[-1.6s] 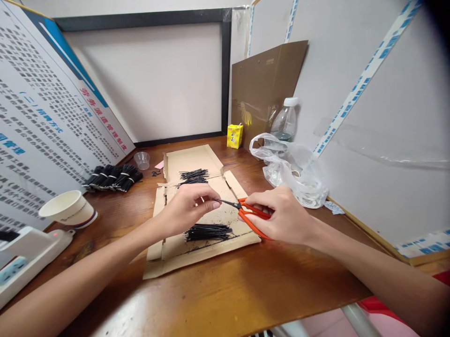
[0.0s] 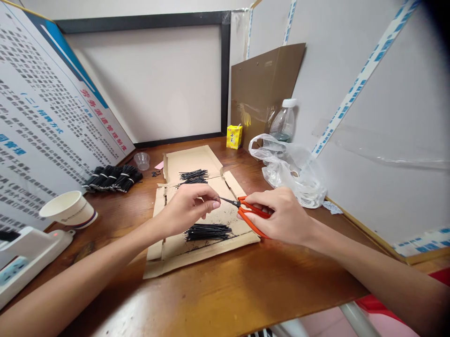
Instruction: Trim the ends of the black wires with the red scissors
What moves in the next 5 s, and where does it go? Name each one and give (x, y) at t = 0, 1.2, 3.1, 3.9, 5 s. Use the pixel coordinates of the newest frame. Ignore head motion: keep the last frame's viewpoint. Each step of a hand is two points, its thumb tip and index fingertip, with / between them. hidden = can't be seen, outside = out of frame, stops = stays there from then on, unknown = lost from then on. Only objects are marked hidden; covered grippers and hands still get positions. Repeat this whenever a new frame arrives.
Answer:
short black wire: (217, 198) (219, 201) (205, 194) hidden hidden
short black wire: hidden hidden hidden (215, 223) (215, 211)
left hand: (219, 203)/(217, 208) (220, 203)/(223, 209) (203, 192)/(206, 196) (213, 223)/(214, 224) (213, 210)/(215, 213)

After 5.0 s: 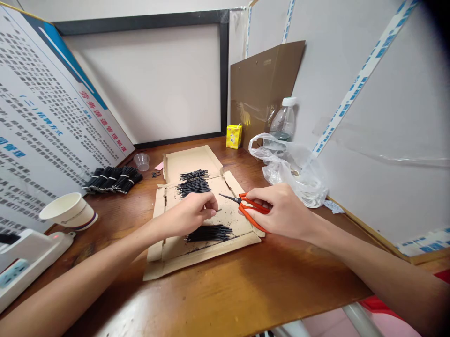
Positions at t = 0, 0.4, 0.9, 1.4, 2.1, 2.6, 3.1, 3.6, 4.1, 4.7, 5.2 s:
short black wire: (215, 212) (210, 203) (212, 199) (213, 199) (214, 200) (215, 201) stops
left hand: (213, 211)/(215, 214) (218, 200)/(221, 206) (222, 205)/(222, 210) (222, 206)/(222, 209) (222, 206)/(221, 209) (223, 206)/(221, 210) (222, 207)/(221, 210) (224, 208)/(218, 211) stops

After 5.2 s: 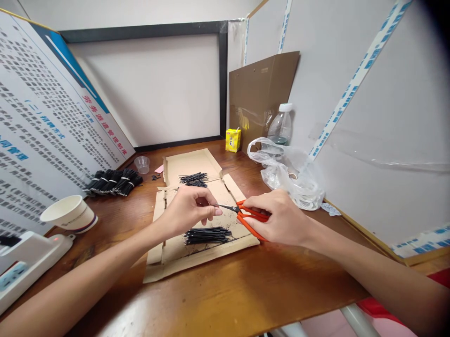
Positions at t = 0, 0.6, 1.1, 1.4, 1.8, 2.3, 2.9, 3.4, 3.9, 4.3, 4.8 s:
short black wire: (214, 206) (213, 207) (214, 207) (213, 207) (214, 207) (203, 199) hidden hidden hidden hidden hidden
short black wire: hidden hidden hidden hidden hidden hidden hidden (213, 230) (213, 210) (212, 200) (213, 199)
left hand: (224, 212)/(216, 214) (223, 213)/(215, 213) (222, 212)/(214, 212) (222, 213)/(213, 213) (223, 213)/(212, 213) (203, 202)/(206, 200) (191, 198)/(192, 205) (213, 230)/(213, 231) (209, 210)/(211, 215) (214, 203)/(215, 208) (212, 202)/(216, 208)

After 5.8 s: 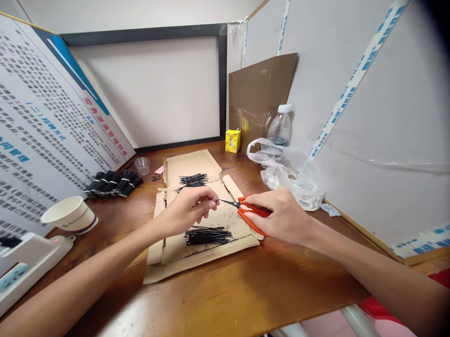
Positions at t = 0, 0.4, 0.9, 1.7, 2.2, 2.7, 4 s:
short black wire: (214, 199) (213, 199) (213, 200) (213, 202) (213, 202) (213, 203) (198, 197)
left hand: (214, 204)/(216, 209) (215, 204)/(215, 208) (216, 204)/(213, 207) (216, 205)/(213, 207) (217, 206)/(213, 208) (217, 206)/(213, 208) (197, 197)/(201, 199)

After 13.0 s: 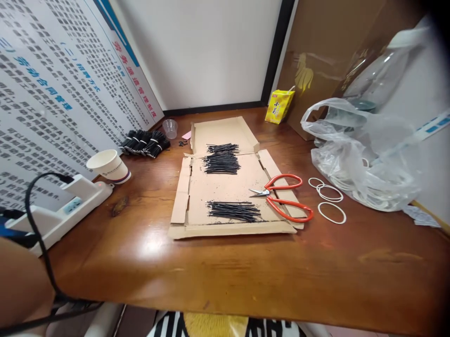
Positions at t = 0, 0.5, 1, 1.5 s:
red scissors: (278, 197) (278, 197) (277, 196) (273, 175)
short black wire: hidden (217, 138) (219, 184) (225, 176)

